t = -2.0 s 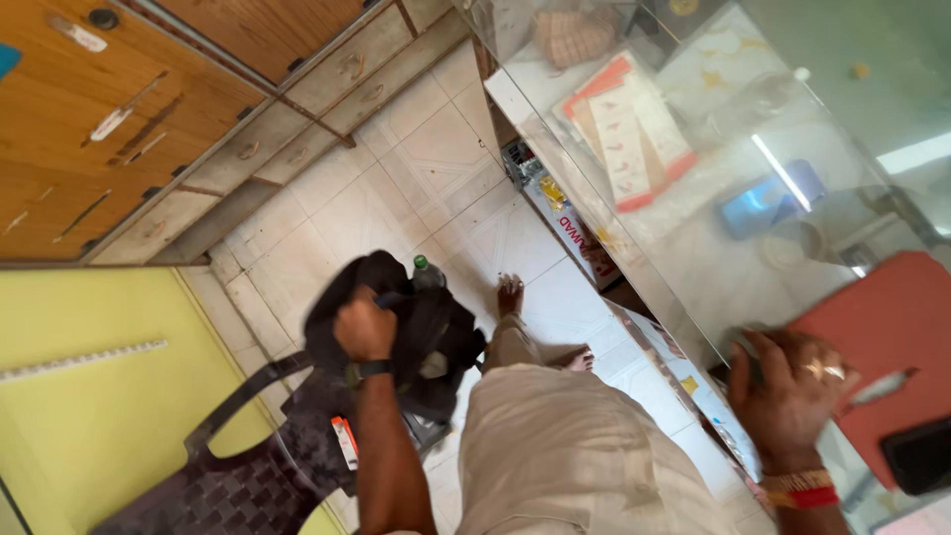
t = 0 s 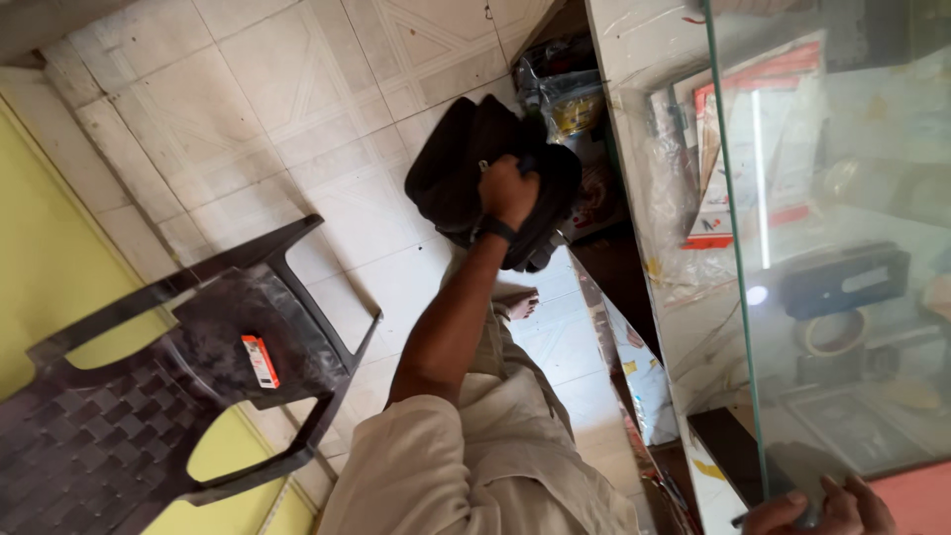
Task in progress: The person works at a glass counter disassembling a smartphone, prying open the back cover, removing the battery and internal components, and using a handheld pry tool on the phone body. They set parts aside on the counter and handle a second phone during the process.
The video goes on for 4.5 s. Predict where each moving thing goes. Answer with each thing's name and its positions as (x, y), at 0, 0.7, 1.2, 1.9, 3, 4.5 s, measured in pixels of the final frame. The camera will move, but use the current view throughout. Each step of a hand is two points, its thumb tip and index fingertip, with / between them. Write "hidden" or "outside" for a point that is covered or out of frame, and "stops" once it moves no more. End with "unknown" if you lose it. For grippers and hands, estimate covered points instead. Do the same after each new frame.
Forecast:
black backpack: (487, 175) (592, 212) (596, 218) outside stops
red work mat: (909, 502) (909, 502) (909, 502) (909, 502) (873, 488) outside
left hand: (537, 159)/(527, 157) (653, 258)/(644, 246) (625, 275)/(627, 239) (582, 346)/(594, 323) (906, 431)/outside outside

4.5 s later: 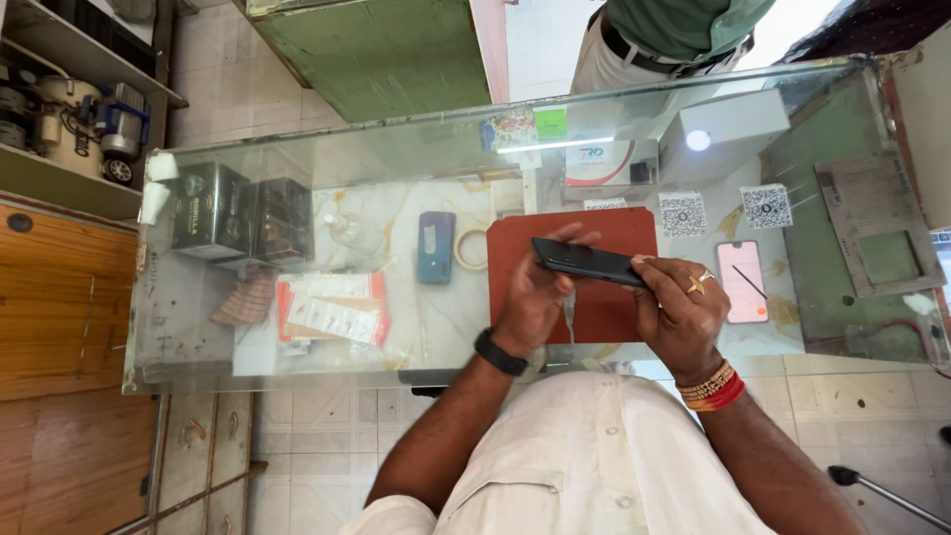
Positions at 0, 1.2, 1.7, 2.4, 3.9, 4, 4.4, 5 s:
black smartphone: (591, 263) (574, 279) (558, 266) (599, 256) (606, 274) (608, 278) (603, 287) (606, 299)
left hand: (570, 278)/(573, 224) (549, 258)/(565, 238) (529, 246)/(545, 227) (589, 270)/(580, 200) (606, 294)/(597, 236) (604, 295)/(605, 238) (593, 302)/(611, 248) (598, 310)/(623, 264)
right hand: (636, 274)/(636, 260) (595, 327)/(611, 325) (587, 329)/(605, 310) (641, 299)/(615, 279) (639, 280)/(633, 268) (640, 277)/(636, 269) (639, 283)/(632, 278) (638, 298)/(634, 295)

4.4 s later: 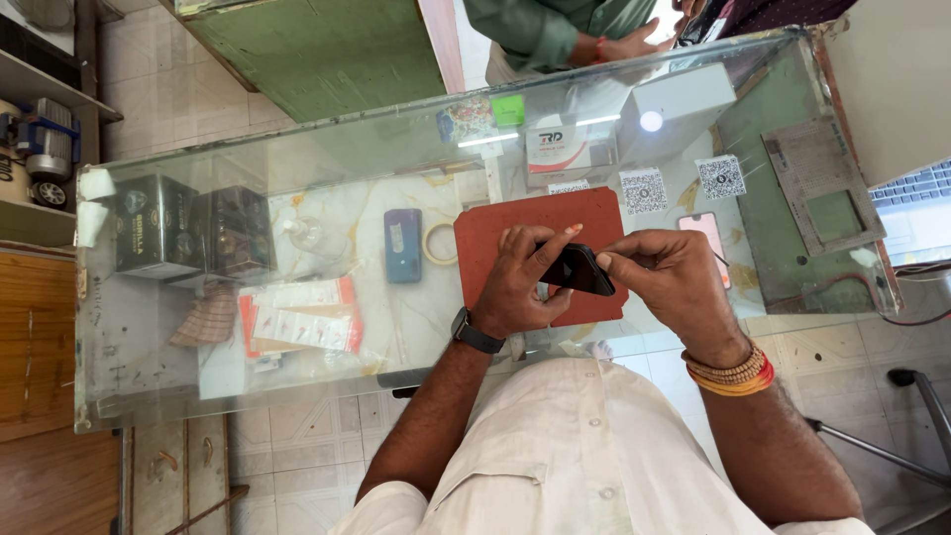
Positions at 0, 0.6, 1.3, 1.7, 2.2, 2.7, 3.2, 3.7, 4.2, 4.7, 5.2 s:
black smartphone: (574, 269) (577, 280) (563, 277) (548, 282) (542, 289) (540, 293) (529, 286) (532, 262) (558, 237) (532, 243) (533, 252)
small SIM tray: hidden hidden hidden hidden hidden hidden (589, 266) (597, 228) stops
left hand: (565, 285)/(578, 229) (571, 292)/(591, 245) (560, 293)/(598, 249) (551, 307)/(588, 243) (541, 303)/(573, 247) (536, 320)/(563, 252) (533, 319)/(552, 247) (555, 288)/(532, 211) (547, 259)/(517, 198) (505, 224)/(501, 227) (512, 230)/(498, 231)
right hand: (607, 262)/(600, 257) (609, 277)/(604, 274) (613, 278)/(609, 275) (608, 269)/(606, 269) (600, 268)/(604, 269) (595, 268)/(591, 271) (598, 257)/(593, 251) (606, 228)/(604, 218) (587, 250)/(596, 240) (577, 261)/(578, 235) (594, 262)/(586, 249)

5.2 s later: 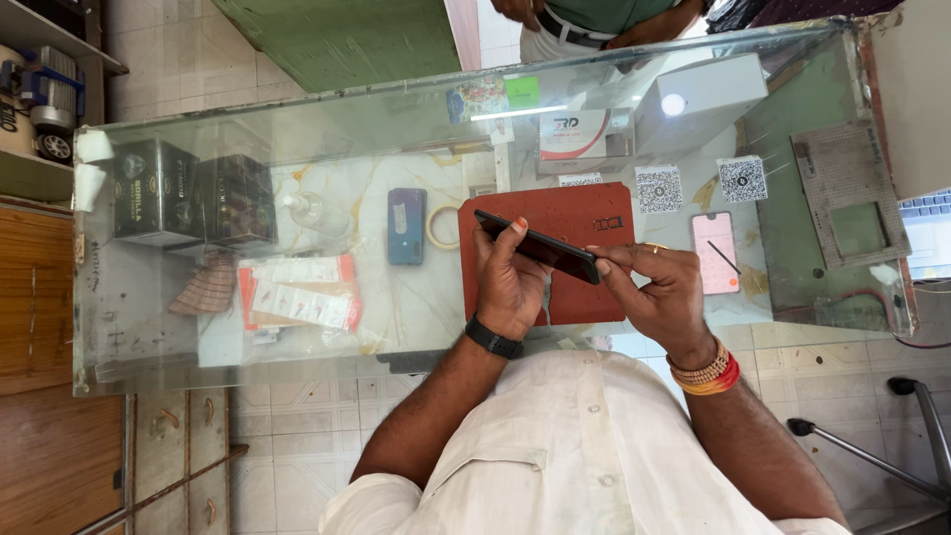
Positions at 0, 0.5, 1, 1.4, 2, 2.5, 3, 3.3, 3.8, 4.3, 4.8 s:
black smartphone: (538, 247) (531, 252) (534, 259) (546, 260) (565, 247) (577, 254) (565, 237) (570, 238) (576, 243) (575, 256) (571, 261)
left hand: (518, 222)/(504, 221) (521, 235)/(486, 213) (542, 247)/(500, 218) (562, 242)/(528, 215) (569, 217)/(556, 196) (594, 251)/(577, 207) (587, 245)/(543, 177) (593, 249)/(549, 176) (605, 254)/(559, 176) (599, 261)/(607, 187) (590, 271)/(618, 196)
right hand: (601, 263)/(594, 249) (599, 282)/(590, 266) (598, 296)/(589, 288) (598, 295)/(595, 286) (589, 243)/(586, 225) (609, 243)/(598, 241) (614, 251)/(603, 235) (609, 247)/(600, 232) (608, 253)/(594, 235) (608, 242)/(601, 232) (612, 253)/(601, 236)

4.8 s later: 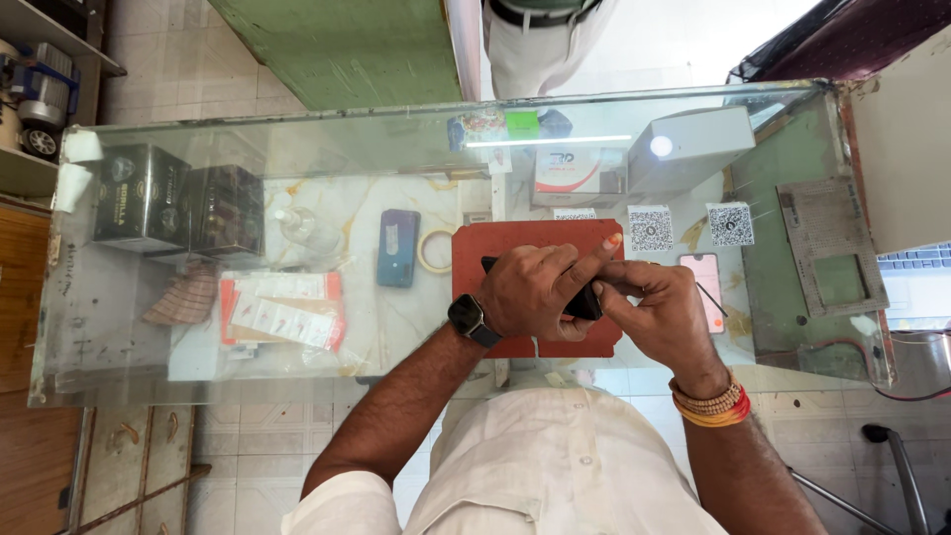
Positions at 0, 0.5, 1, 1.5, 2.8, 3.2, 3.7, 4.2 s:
black smartphone: (562, 294) (558, 298) (549, 292) (540, 295) (578, 303) (569, 295) (543, 269) (544, 272)
left hand: (581, 305)/(612, 234) (576, 306)/(609, 236) (575, 320)/(614, 257) (504, 283)/(505, 265) (571, 256)/(574, 251) (568, 264)/(554, 254) (512, 232)/(506, 234) (521, 240)/(510, 210)
right hand: (603, 288)/(593, 271) (600, 291)/(588, 274) (606, 293)/(595, 279) (603, 330)/(594, 316) (583, 264)/(586, 250) (613, 249)/(612, 238) (717, 457)/(813, 413) (582, 315)/(589, 299)

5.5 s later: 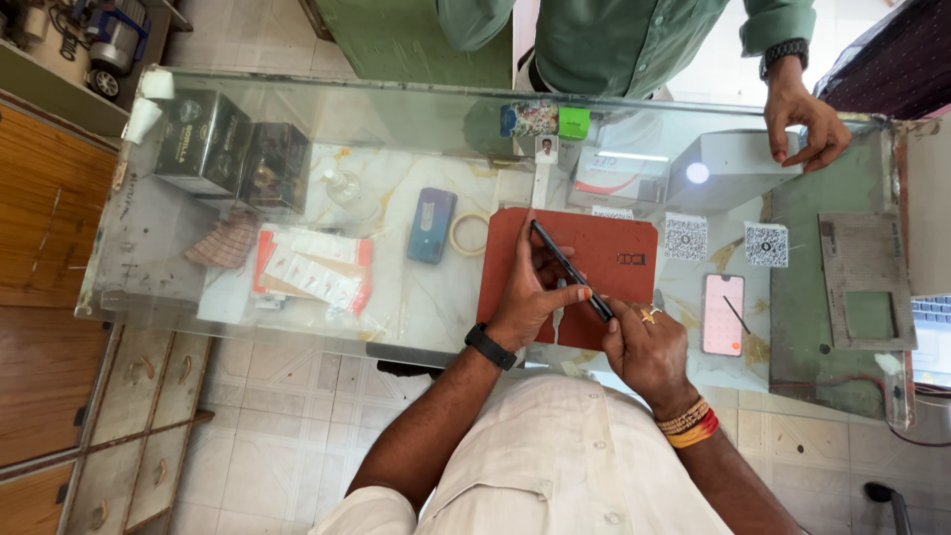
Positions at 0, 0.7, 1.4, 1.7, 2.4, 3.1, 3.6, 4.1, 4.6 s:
black smartphone: (572, 270) (557, 265) (565, 272) (546, 274) (545, 282) (565, 303) (579, 283) (560, 281) (563, 279)
left hand: (584, 293)/(532, 215) (561, 275)/(529, 212) (565, 283)/(531, 220) (546, 283)/(523, 227) (550, 294)/(523, 220) (568, 313)/(530, 233) (583, 302)/(543, 217) (564, 299)/(548, 210) (570, 300)/(544, 211)
right hand: (612, 318)/(606, 300) (614, 316)/(604, 297) (614, 316)/(603, 290) (607, 330)/(601, 302) (808, 442)/(903, 361) (717, 337)/(754, 315) (596, 340)/(601, 291) (599, 321)/(603, 302) (611, 320)/(625, 300)

